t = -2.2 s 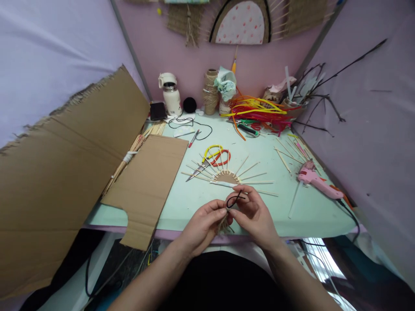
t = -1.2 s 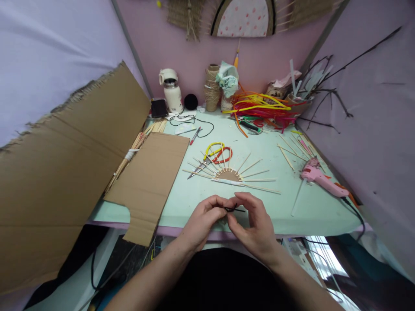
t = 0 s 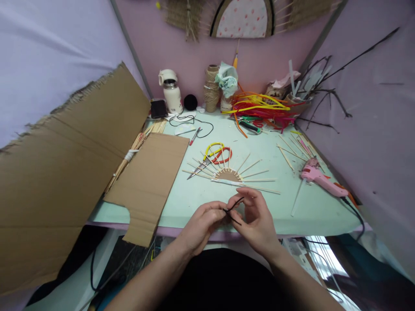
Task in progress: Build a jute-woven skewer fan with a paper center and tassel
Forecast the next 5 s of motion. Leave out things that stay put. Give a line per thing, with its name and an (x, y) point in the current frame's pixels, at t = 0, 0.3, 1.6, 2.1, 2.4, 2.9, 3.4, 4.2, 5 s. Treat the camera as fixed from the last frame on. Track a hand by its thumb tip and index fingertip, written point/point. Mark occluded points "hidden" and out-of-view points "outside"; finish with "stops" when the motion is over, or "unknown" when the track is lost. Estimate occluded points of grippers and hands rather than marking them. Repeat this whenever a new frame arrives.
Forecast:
jute tassel with black cord loop: (227, 216) (227, 215) (222, 207) (184, 203) (224, 196) (230, 202) (224, 193) stops
left hand: (229, 213)/(235, 214) (234, 208)/(235, 218) (228, 200)/(224, 200) (185, 196)/(186, 189) (228, 186)/(227, 190) (233, 199)/(232, 194) (225, 191)/(223, 190) stops
right hand: (230, 212)/(236, 192) (229, 213)/(232, 193) (257, 187)/(264, 180) (286, 179)/(277, 184) (265, 187)/(258, 190) (232, 208)/(219, 176) (233, 180)/(231, 183) (230, 174)/(227, 177) (383, 166)/(383, 156)

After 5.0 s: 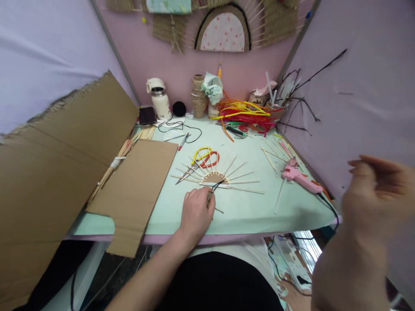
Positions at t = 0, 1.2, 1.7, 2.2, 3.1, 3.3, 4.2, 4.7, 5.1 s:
pink hot glue gun: (298, 175) (298, 175) (298, 175) (298, 175) (332, 164) (293, 173) (252, 189) (244, 185) (245, 185)
left hand: (211, 195)/(213, 194) (211, 194)/(211, 192) (207, 185)/(222, 181) (206, 183)/(218, 180) (207, 184)/(218, 181) (206, 184)/(218, 178) (206, 188)/(211, 186) (211, 187)/(211, 187) (215, 192)/(210, 192)
right hand: (341, 164)/(341, 155) (217, 177)/(217, 179) (246, 168)/(238, 163) (335, 183)/(328, 175) (325, 172)/(317, 171) (297, 176)/(285, 178) (253, 191)/(245, 199) (244, 187)/(245, 202) (245, 186)/(245, 200)

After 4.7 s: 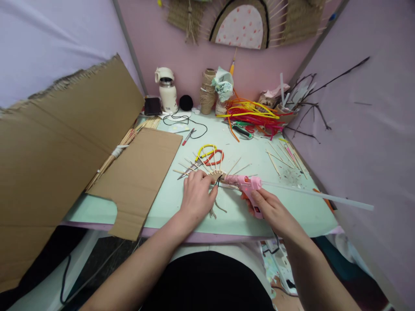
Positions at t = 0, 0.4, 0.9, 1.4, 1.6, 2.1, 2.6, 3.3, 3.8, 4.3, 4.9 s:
pink hot glue gun: (249, 187) (250, 187) (255, 187) (247, 188) (247, 188) (247, 187) (246, 185) (245, 183) (244, 185) (244, 182) (242, 179)
left hand: (214, 185)/(214, 185) (217, 190)/(213, 190) (210, 188)/(209, 192) stops
right hand: (249, 189)/(248, 204) (250, 188)/(249, 202) (255, 188)/(248, 200) (247, 190)/(246, 203) (247, 189)/(245, 202) (247, 189)/(246, 202) (246, 186)/(246, 200) (245, 186)/(245, 198) (246, 189)/(248, 202) (244, 186)/(247, 199) (243, 181)/(249, 193)

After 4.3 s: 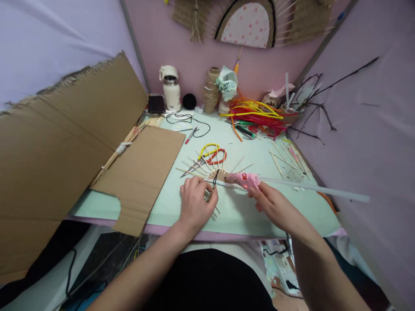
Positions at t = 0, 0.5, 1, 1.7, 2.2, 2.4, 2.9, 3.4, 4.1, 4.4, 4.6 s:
pink hot glue gun: (247, 181) (245, 178) (272, 177) (301, 175) stops

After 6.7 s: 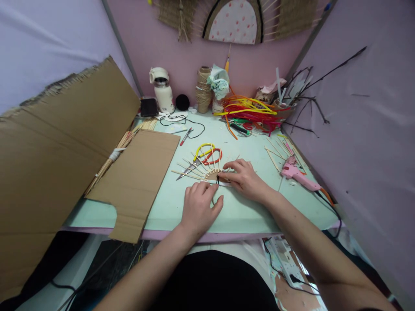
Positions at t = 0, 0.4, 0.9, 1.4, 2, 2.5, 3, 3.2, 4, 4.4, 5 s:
left hand: (219, 195)/(218, 189) (218, 194)/(220, 190) (216, 189)/(217, 184) (219, 188)/(218, 181) stops
right hand: (229, 177)/(217, 176) (226, 177)/(216, 177) (227, 177)/(216, 176) (227, 177)/(216, 175) (225, 176)/(215, 176) (224, 176)/(215, 175) (225, 175)/(216, 175) (228, 174)/(216, 173) (225, 176)/(216, 175) (226, 175)/(217, 175) (232, 171)/(221, 167)

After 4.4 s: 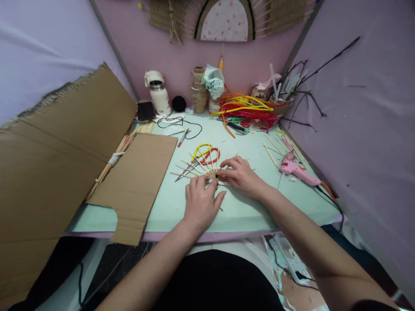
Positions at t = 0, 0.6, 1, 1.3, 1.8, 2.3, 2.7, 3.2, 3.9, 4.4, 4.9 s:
pink hot glue gun: (296, 169) (296, 169) (296, 169) (296, 169) (296, 169) (296, 169) (296, 169) (296, 169) (289, 164) (291, 167) (337, 158)
paper-covered cardboard semicircle: hidden hidden hidden hidden hidden hidden (171, 103) (134, 115) (127, 147) (171, 189) (186, 194)
left hand: (222, 191)/(218, 180) (221, 192)/(217, 181) (206, 207)/(209, 196) (168, 135)/(168, 131) (172, 127)/(170, 123) (179, 135)/(179, 125) (170, 113)/(170, 97) (140, 115)/(142, 108) (112, 129)/(140, 129) (161, 186)/(173, 170) (176, 197)/(181, 172)
right hand: (224, 175)/(215, 175) (230, 170)/(218, 167) (257, 168)/(251, 162) (273, 180)/(272, 189) (295, 182)/(290, 187) (290, 181)/(287, 186) (317, 176)/(312, 184) (300, 170)/(297, 172) (287, 165)/(286, 159) (291, 170)/(294, 171) (331, 165)/(315, 164)

